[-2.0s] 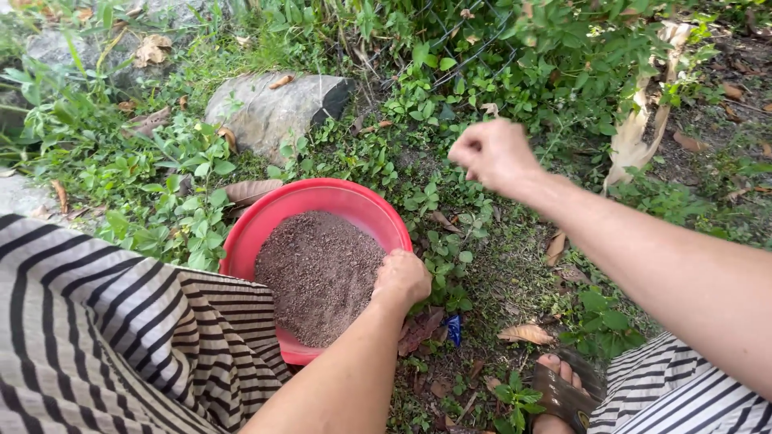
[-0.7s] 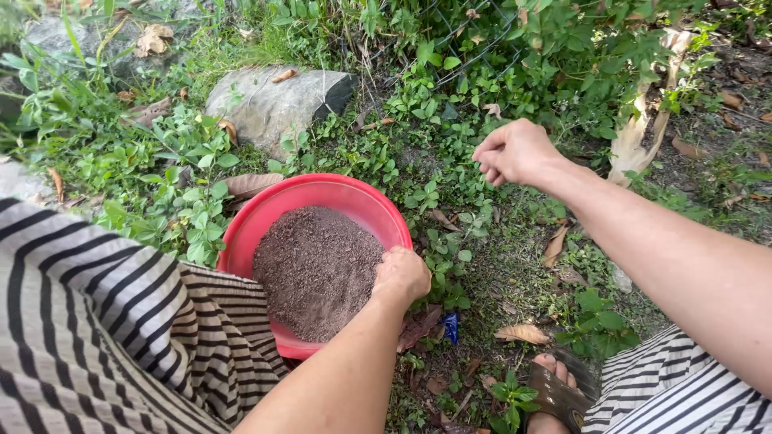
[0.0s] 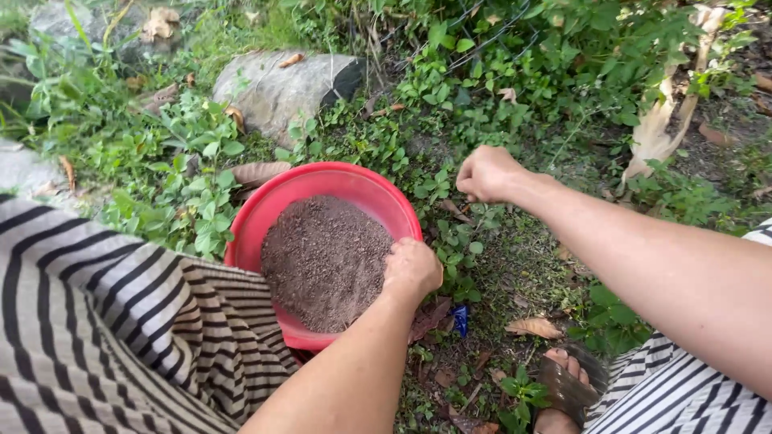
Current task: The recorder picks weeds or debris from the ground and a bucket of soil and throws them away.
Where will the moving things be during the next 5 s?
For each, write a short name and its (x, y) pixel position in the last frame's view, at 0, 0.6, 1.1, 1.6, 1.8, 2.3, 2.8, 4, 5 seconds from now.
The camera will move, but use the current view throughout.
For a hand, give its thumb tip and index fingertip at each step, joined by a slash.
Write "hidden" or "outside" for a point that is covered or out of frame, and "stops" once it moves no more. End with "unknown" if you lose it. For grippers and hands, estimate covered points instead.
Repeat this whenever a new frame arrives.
red plastic basin of soil: (323, 256) (329, 245) (336, 242) (323, 251) (321, 253) (324, 253) (326, 251) stops
left hand: (422, 257)/(398, 243) (422, 250)/(405, 239) (417, 248)/(395, 239) (422, 248)/(402, 242) (423, 251)/(404, 244) (422, 262)/(405, 249) (427, 266)/(405, 247) (430, 270)/(408, 250) (433, 273)/(406, 250)
right hand: (454, 166)/(454, 170) (359, 243)/(359, 237) (369, 249)/(367, 252) (385, 159)/(385, 160) (454, 175)/(455, 177) (536, 141)/(533, 143) (445, 179)/(444, 183) (495, 133)/(493, 142) (520, 145)/(508, 154)

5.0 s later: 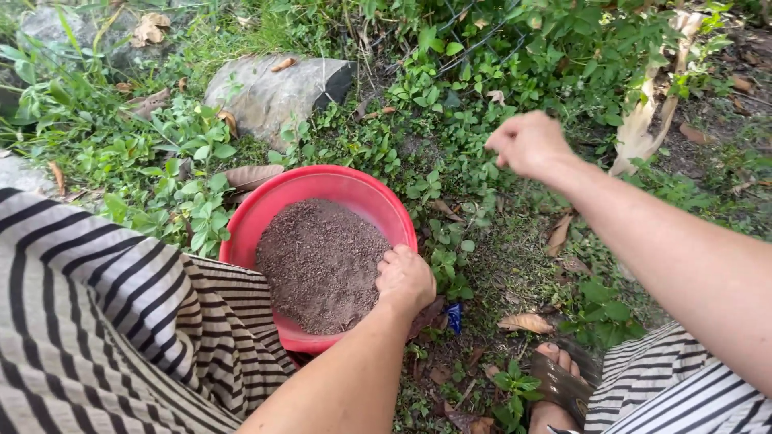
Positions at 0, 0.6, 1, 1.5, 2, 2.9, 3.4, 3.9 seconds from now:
red plastic basin of soil: (320, 258) (321, 258) (321, 259) (329, 244) (326, 241) (318, 260) stops
left hand: (422, 276)/(395, 254) (418, 280)/(397, 258) (415, 266)/(397, 256) (407, 268)/(400, 258) (408, 252)/(400, 251) (408, 271)/(396, 257) stops
right hand: (499, 149)/(488, 158) (540, 162)/(550, 149) (381, 219)/(374, 216) (372, 264)/(370, 271) (358, 255)/(362, 267) (463, 181)/(462, 183) (492, 148)/(492, 149) (526, 170)/(526, 173)

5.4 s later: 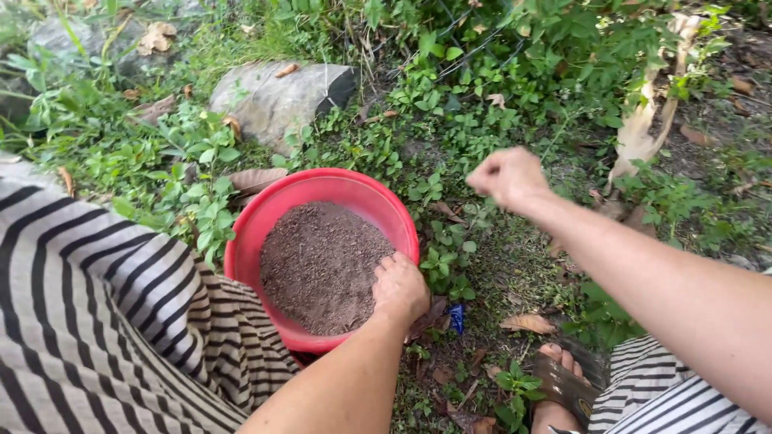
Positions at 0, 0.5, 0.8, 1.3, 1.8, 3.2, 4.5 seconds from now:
left hand: (411, 287)/(396, 264) (409, 283)/(397, 265) (408, 284)/(396, 267) (410, 285)/(396, 265) (409, 272)/(399, 262) (310, 255)/(301, 253) (352, 243)/(350, 238)
right hand: (477, 177)/(475, 183) (515, 158)/(512, 157) (541, 134)/(537, 134) (483, 171)/(480, 174) (414, 165)/(412, 171) (373, 272)/(379, 267) (461, 170)/(459, 173)

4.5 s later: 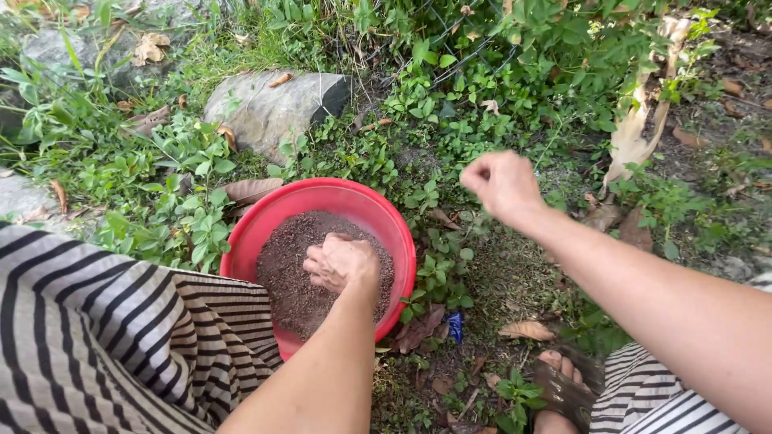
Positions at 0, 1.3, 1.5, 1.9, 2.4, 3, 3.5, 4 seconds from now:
left hand: (356, 251)/(354, 246) (361, 256)/(360, 252) (360, 256)/(360, 254) (362, 259)/(363, 253) (368, 261)/(369, 257) (372, 256)/(369, 251) (365, 254)/(365, 252) (335, 256)/(337, 253)
right hand: (467, 178)/(465, 181) (543, 182)/(541, 178) (504, 175)/(501, 174) (438, 198)/(439, 199) (507, 179)/(505, 180) (589, 159)/(595, 153) (559, 172)/(555, 162) (386, 272)/(385, 267)

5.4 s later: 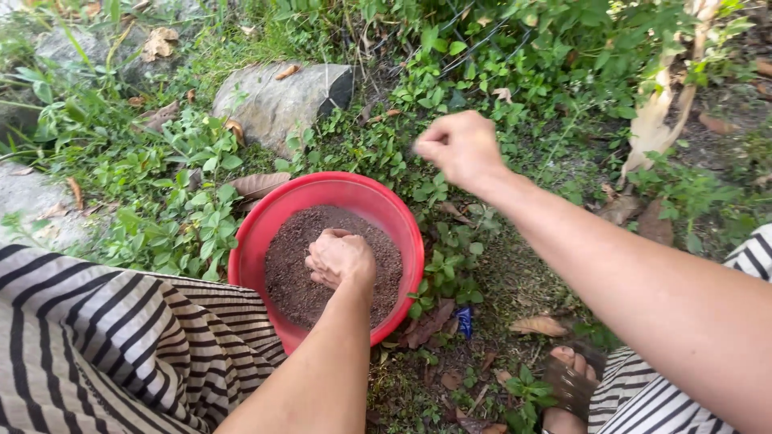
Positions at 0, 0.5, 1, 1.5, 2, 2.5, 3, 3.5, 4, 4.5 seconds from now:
left hand: (349, 243)/(355, 239) (366, 233)/(368, 228) (373, 241)/(380, 237) (371, 239)/(375, 232) (374, 246)/(381, 238) (369, 239)/(379, 234) (376, 242)/(381, 238) stops
right hand: (419, 147)/(420, 147) (491, 167)/(488, 172) (477, 158)/(475, 159) (518, 173)/(517, 173) (596, 139)/(591, 142) (482, 183)/(488, 190) (464, 166)/(462, 170) (520, 170)/(522, 174) (580, 138)/(573, 135) (487, 191)/(485, 196)

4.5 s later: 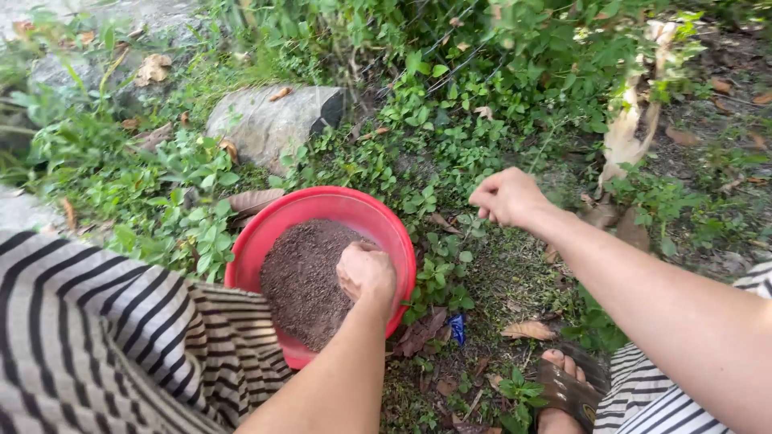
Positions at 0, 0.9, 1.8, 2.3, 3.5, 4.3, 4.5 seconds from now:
left hand: (372, 257)/(378, 252) (371, 254)/(377, 250) (355, 259)/(358, 252) (330, 265)/(335, 258) (343, 251)/(349, 241) (361, 251)/(366, 242) (359, 250)/(368, 243)
right hand: (474, 200)/(472, 205) (504, 187)/(502, 183) (434, 203)/(428, 203) (380, 300)/(381, 299) (434, 195)/(437, 198) (538, 147)/(535, 143) (534, 174)/(534, 173)

